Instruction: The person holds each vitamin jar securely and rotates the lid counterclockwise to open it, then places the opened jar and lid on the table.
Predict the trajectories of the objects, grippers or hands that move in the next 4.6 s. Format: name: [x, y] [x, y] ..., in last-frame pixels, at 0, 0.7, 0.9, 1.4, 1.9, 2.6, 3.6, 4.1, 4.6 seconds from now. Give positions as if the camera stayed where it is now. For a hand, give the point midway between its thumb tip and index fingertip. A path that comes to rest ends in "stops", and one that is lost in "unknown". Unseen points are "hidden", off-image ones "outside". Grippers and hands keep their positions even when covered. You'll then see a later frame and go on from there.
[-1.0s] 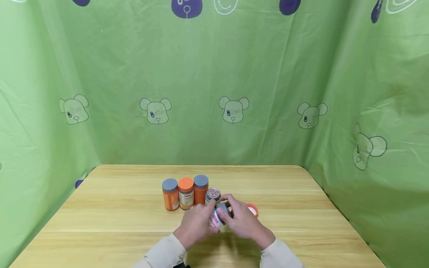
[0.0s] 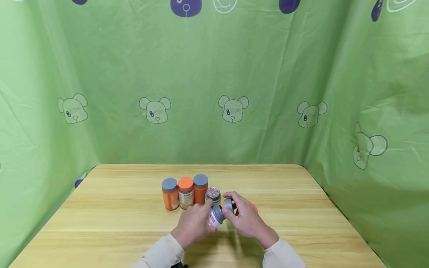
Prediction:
gray vitamin jar with white label: [211, 219] [203, 217] [202, 216] [199, 214] stops
gray lid with orange rim: [229, 206] [243, 210] [245, 214] [246, 219] [244, 225] stops
left hand: [225, 217] [216, 214] [215, 213] [212, 210] [210, 208] [210, 205] [210, 204] [198, 184] [185, 182]
right hand: [233, 201] [246, 208] [251, 213] [257, 222] [257, 228] [257, 227] [257, 224] [253, 210] [246, 207]

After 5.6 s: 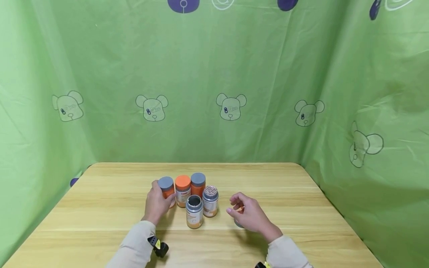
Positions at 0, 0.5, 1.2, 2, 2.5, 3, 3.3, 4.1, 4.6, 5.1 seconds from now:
orange vitamin jar: [168, 195] [171, 196] [193, 199] [206, 206] [208, 208] stops
gray lid with orange rim: [166, 183] [171, 183] [202, 190] [216, 198] [219, 200] [220, 201] stops
left hand: [178, 187] [183, 187] [210, 193] [223, 204] [226, 205] stops
right hand: [238, 205] [238, 205] [233, 196] [227, 198] [227, 198] [229, 199] [229, 199] [231, 197] stops

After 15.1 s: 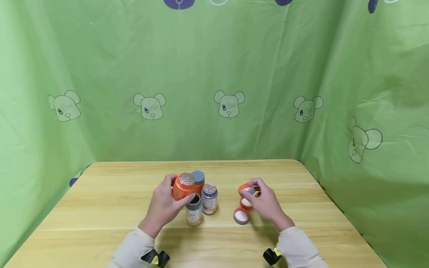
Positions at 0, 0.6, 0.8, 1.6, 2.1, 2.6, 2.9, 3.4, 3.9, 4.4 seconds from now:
orange vitamin jar: [183, 188] [167, 192] [166, 194] [169, 200] [170, 202] stops
gray lid with orange rim: [247, 191] [260, 192] [263, 196] [260, 207] stops
left hand: [198, 185] [181, 187] [180, 189] [181, 193] [182, 195] [183, 195] [184, 195] [184, 192] stops
right hand: [255, 188] [270, 195] [272, 200] [272, 211] [269, 202] [242, 186] [223, 177] [205, 174] stops

